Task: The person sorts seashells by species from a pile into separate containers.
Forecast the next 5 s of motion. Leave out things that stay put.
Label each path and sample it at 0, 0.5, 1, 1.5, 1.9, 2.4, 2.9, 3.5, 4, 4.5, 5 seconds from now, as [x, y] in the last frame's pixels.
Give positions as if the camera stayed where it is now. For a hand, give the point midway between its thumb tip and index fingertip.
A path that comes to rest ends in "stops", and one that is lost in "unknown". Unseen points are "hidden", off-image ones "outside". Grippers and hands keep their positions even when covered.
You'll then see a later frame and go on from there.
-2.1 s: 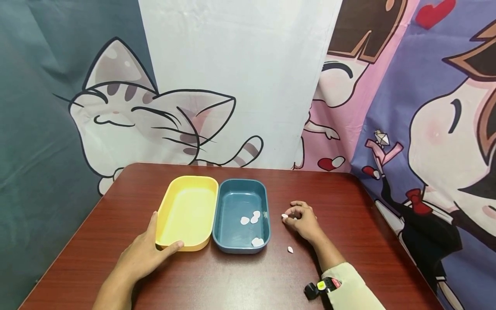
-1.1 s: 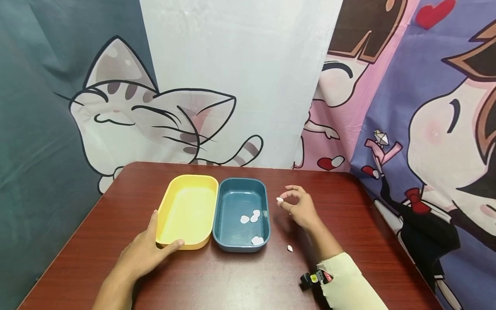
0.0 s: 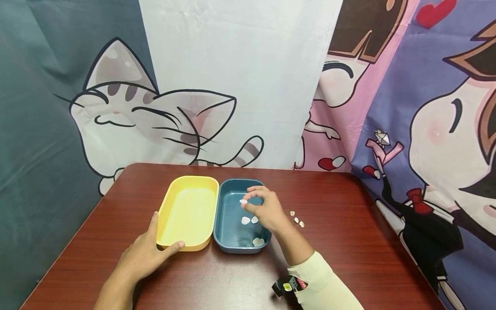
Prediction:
small white seashell: [243, 201] [226, 205] [212, 211] [205, 233] stops
right hand: [241, 205] [223, 209] [207, 215] [203, 213] [213, 211] [232, 213] [251, 219] [274, 227] [287, 233] [290, 238] [289, 243]

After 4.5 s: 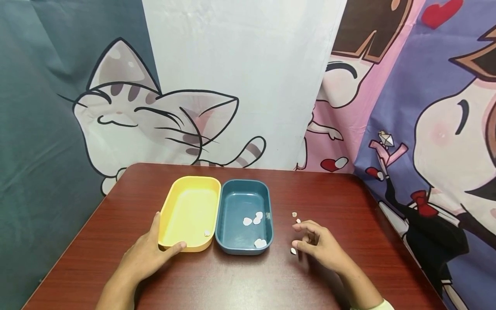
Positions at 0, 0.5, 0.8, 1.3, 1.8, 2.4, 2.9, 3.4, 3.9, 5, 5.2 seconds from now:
small pointed white seashell: [293, 251] [293, 251] [293, 251] [293, 251] [293, 250] [293, 249] [293, 244] [291, 230] [274, 216] [234, 208] [226, 209]
right hand: [292, 239] [291, 244] [290, 248] [291, 253] [291, 255] [291, 253] [292, 247] [289, 233] [272, 220] [231, 212] [224, 214]

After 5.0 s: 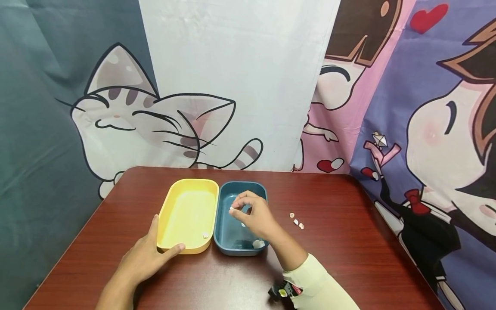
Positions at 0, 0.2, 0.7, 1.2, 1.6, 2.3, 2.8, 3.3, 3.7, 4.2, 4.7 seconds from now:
small pointed white seashell: [232, 208] [225, 210] [208, 215] [190, 239] stops
right hand: [229, 213] [222, 214] [205, 219] [200, 218] [206, 215] [235, 206] [261, 205] [276, 209] [291, 210] [297, 214] [295, 222]

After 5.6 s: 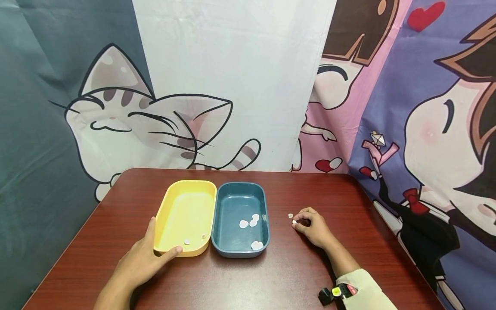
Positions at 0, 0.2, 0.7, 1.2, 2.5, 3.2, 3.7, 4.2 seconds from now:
small white seashell: [295, 222] [295, 222] [296, 215] [294, 204] [235, 196] [203, 212] [202, 235] [202, 235]
right hand: [293, 225] [293, 224] [294, 216] [292, 206] [233, 200] [202, 212] [199, 215] [208, 212]

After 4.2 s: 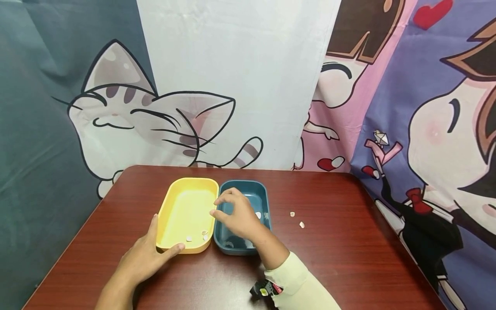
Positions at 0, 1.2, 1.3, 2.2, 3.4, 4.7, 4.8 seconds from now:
right hand: [211, 210] [266, 207] [270, 206] [295, 203] [292, 214] stops

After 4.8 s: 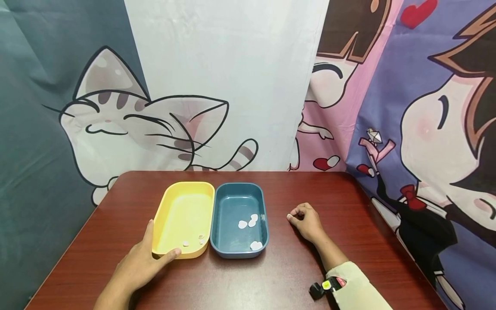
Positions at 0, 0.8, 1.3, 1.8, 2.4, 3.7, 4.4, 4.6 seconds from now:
small beige seashell: [288, 215] [289, 215] [289, 209] [282, 204] [260, 201] [203, 218] [196, 247] [196, 247]
right hand: [289, 219] [290, 218] [290, 214] [281, 207] [259, 205] [201, 221] [203, 220] [208, 218]

